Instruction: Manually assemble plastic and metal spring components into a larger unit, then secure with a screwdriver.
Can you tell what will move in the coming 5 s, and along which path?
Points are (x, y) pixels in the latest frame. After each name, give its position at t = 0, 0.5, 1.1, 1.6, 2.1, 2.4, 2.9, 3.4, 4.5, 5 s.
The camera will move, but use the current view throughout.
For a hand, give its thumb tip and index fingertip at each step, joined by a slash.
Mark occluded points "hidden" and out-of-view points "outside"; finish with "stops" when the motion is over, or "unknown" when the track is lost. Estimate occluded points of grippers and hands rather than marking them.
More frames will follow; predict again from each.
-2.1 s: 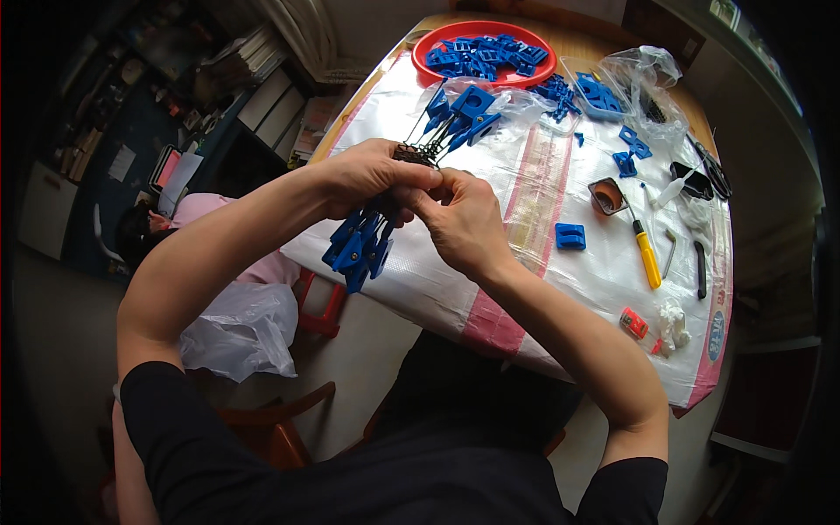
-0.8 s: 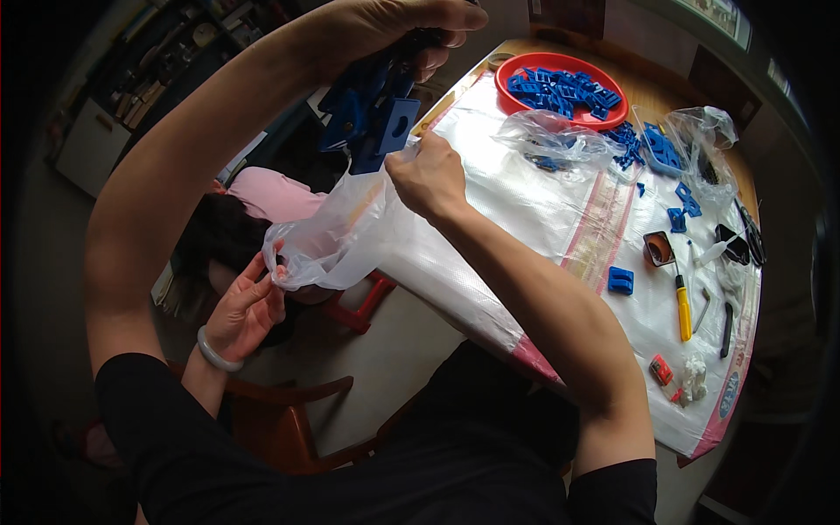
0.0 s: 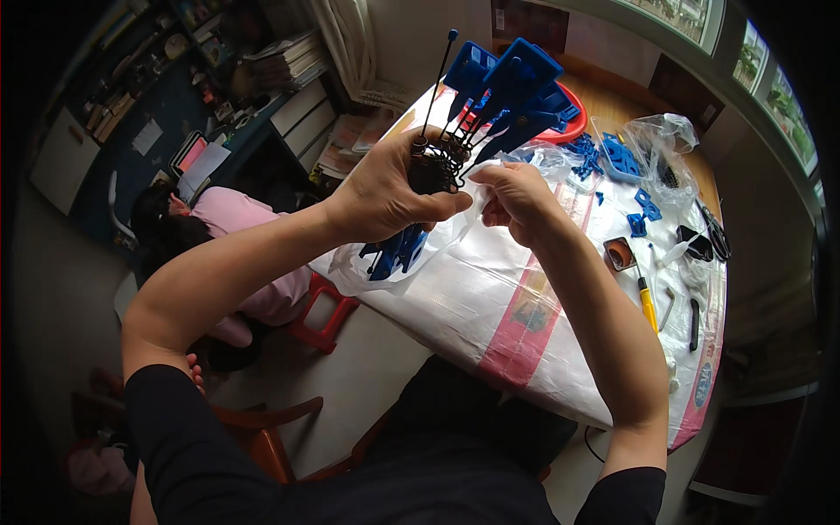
bundle of black springs with blue plastic ends: (433, 164) (380, 35) (367, 170) (436, 244) (467, 231) (462, 225) (458, 225) (450, 227) (489, 206) (497, 222)
translucent white plastic bag: (407, 256) (390, 221) (410, 202) (472, 128) (437, 108) (422, 117) (379, 117) (397, 132) (394, 132) (440, 119)
left hand: (469, 198)/(460, 160) outside/(417, 1) (388, 191)/(382, 174) (429, 271)/(437, 240) (462, 253)/(477, 218) (464, 252)/(468, 195) (359, 132)/(359, 142) (344, 109)/(346, 108) (398, 90)/(407, 100) (448, 149)/(448, 139)
right hand: (471, 174)/(472, 184) (455, 133)/(443, 154) (444, 189)/(442, 189) (493, 41)/(471, 37) (453, 14)/(431, 10) (446, 22)/(425, 21) (431, 61)/(411, 65) (458, 260)/(454, 204) (485, 227)/(480, 193) (479, 213)/(478, 187)

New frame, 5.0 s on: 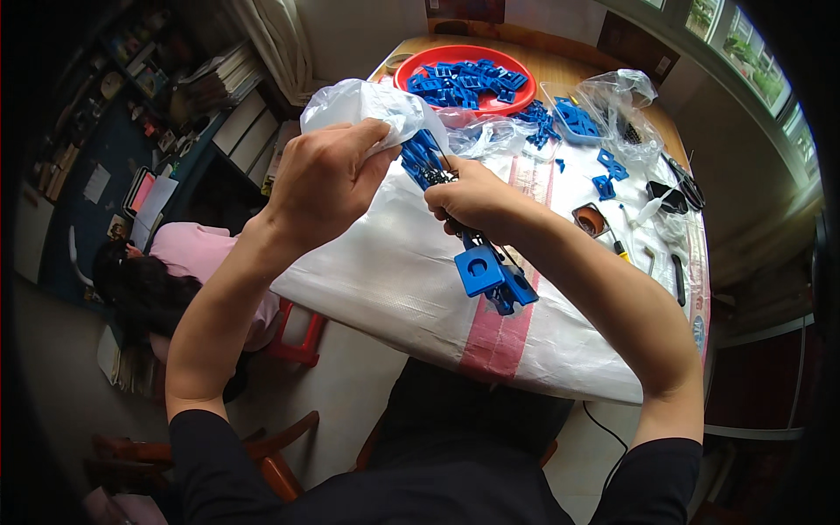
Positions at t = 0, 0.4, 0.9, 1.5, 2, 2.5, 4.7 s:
bundle of black springs with blue plastic ends: (455, 210) (447, 196) (443, 188) (429, 168) (414, 209) (419, 226) hidden
translucent white plastic bag: (367, 112) (400, 111) (414, 112) (437, 124) (390, 148) (381, 170) hidden
left hand: (387, 142)/(386, 130) (420, 168)/(420, 158) (387, 121)/(403, 113) (381, 259)/(391, 213) (360, 170)/(425, 179) (406, 207)/(444, 214) (93, 370)/(92, 210)
right hand: (434, 204)/(430, 175) (417, 181)/(421, 188) (415, 166)/(412, 181) (423, 143)/(406, 150) (381, 197)/(404, 176) (416, 201)/(421, 213) (653, 314)/(662, 299)

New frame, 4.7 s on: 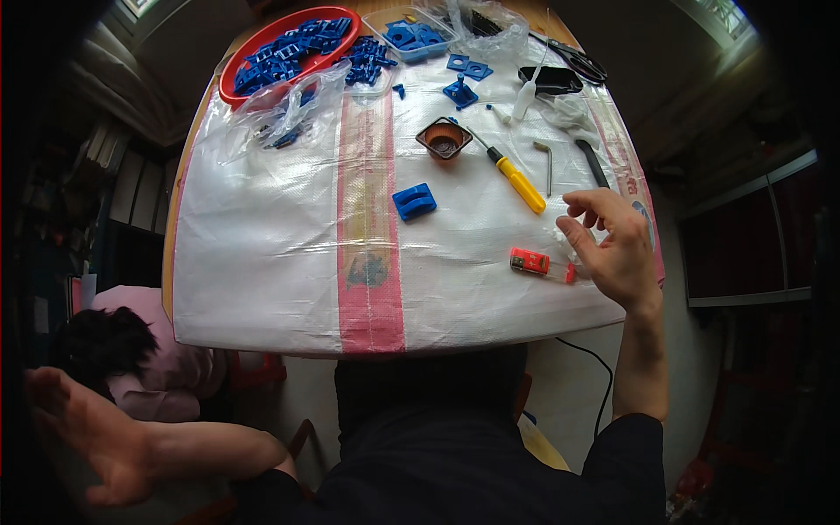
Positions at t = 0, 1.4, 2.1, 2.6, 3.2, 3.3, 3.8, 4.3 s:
blue square plastic base piece: (413, 201) (460, 226) (452, 138) (470, 137) (480, 130) (475, 135) (431, 170) (434, 176)
small brown square plastic cup: (444, 138) (445, 131) (428, 189) (428, 183) (410, 119) stops
right hand: (564, 222)/(571, 199) (470, 240)/(475, 217) (470, 130)/(453, 132) (500, 119)/(467, 126) (499, 117)/(473, 119) (487, 132)/(473, 127) (447, 185)/(454, 183) (451, 191)/(458, 195)

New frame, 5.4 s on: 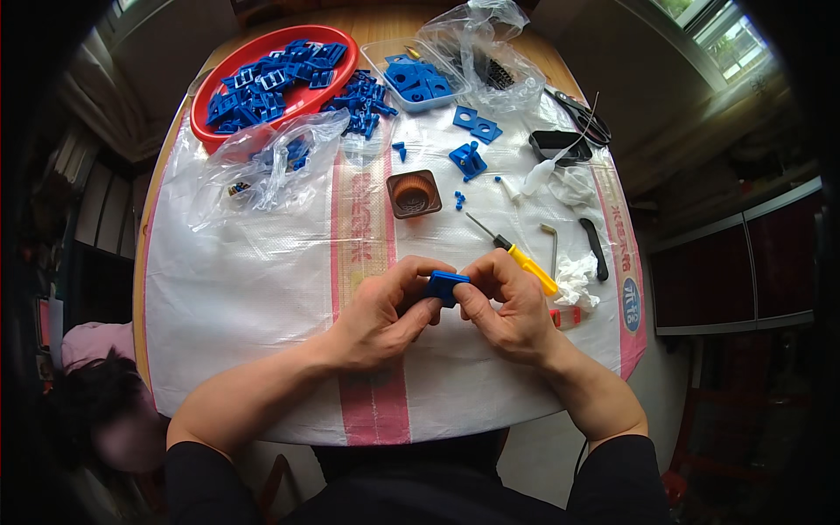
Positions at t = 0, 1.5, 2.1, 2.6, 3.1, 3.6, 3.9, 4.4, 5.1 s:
blue square plastic base piece: (448, 286) (442, 288) (437, 287) (439, 287) (437, 286) (434, 287) (475, 487) (464, 478) (451, 468)
left hand: (438, 310)/(449, 271) (444, 289)/(454, 270) (440, 289)/(452, 266) (442, 289)/(454, 269) (439, 290)/(452, 270) (437, 289)/(449, 269) (445, 477)/(475, 463) (444, 463)/(455, 460) (440, 465)/(464, 462)
right hand: (457, 292)/(467, 281) (483, 437)/(479, 423) (473, 419)/(472, 398) (505, 476)/(501, 454) (512, 459)/(510, 438) (506, 382)/(483, 390) (509, 363)/(485, 372) (512, 354)/(487, 366) (516, 357)/(490, 370)

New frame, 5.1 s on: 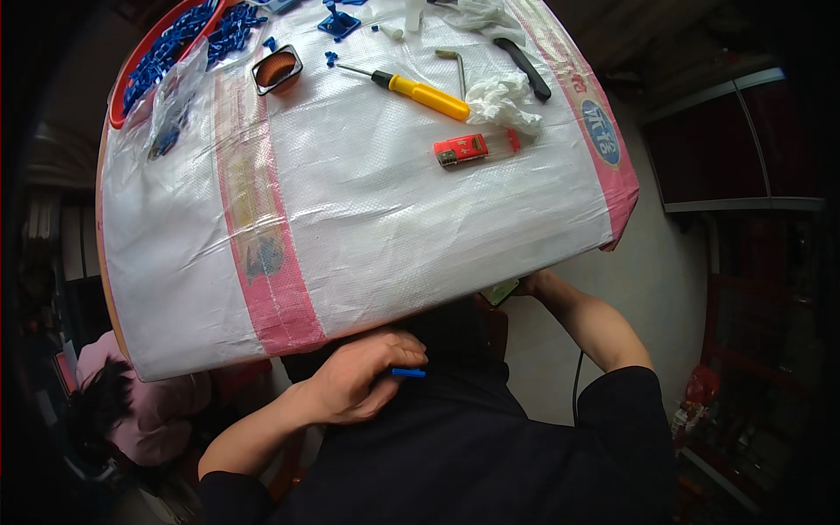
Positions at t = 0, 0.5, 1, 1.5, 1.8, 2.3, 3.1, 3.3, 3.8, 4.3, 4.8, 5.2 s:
blue square plastic base piece: (408, 373) hidden hidden hidden hidden hidden hidden hidden (170, 316) (288, 138) (297, 115) (287, 123)
red lighter: (474, 147) (474, 147) (474, 147) (474, 147) (474, 147) (474, 147) (474, 147) (474, 147) (474, 147) (465, 132) (463, 121) (461, 108)
left hand: (396, 371)/(420, 362) (409, 336)/(405, 333) (454, 342)/(446, 328) (455, 334)/(447, 324) (457, 322)/(455, 315) (460, 306)/(465, 301) (439, 319)/(445, 305) (389, 355)/(396, 337) (187, 322)/(190, 290) (286, 169)/(307, 101) (294, 121)/(313, 90) (272, 123)/(301, 96)
right hand: (493, 235)/(468, 255) (497, 241)/(470, 261) (491, 240)/(468, 257) (476, 275)/(468, 259) (492, 361)/(478, 333) (478, 346)/(487, 318) (453, 318)/(456, 298) (476, 353)/(484, 332) (439, 236)/(438, 197) (484, 151)/(473, 121) (324, 89)/(325, 76) (323, 119)/(317, 110)

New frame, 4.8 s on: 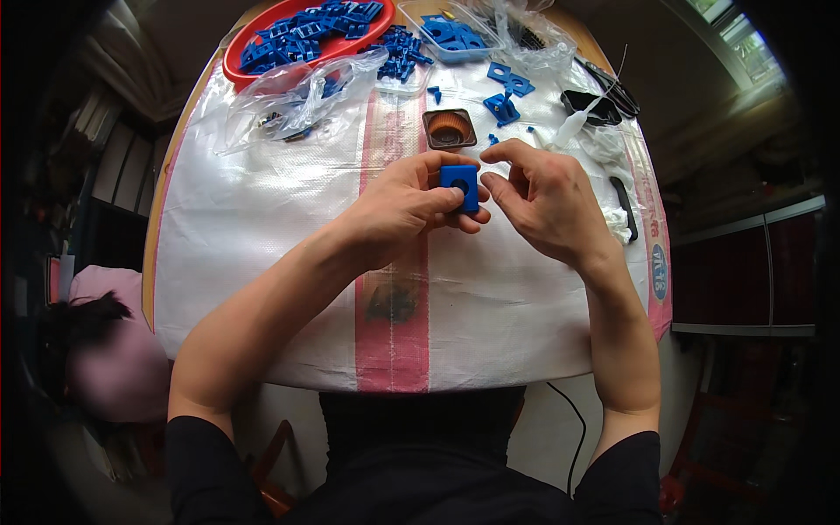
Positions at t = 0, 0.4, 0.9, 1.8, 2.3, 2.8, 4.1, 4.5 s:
blue square plastic base piece: (459, 188) (447, 190) (458, 195) (462, 203) (462, 201) (460, 201) (439, 196) (449, 200)
left hand: (464, 196)/(475, 169) (443, 187)/(460, 168) (451, 201)/(470, 185) (438, 208)/(474, 189) (461, 208)/(477, 188) (461, 199)/(469, 181) (456, 198)/(458, 189) (457, 206)/(466, 200)
right hand: (497, 180)/(497, 166) (485, 205)/(479, 193) (473, 206)/(483, 195) (491, 187)/(487, 206) (485, 197)/(483, 200) (483, 197)/(489, 197) (465, 206)/(477, 200) (471, 206)/(487, 205)

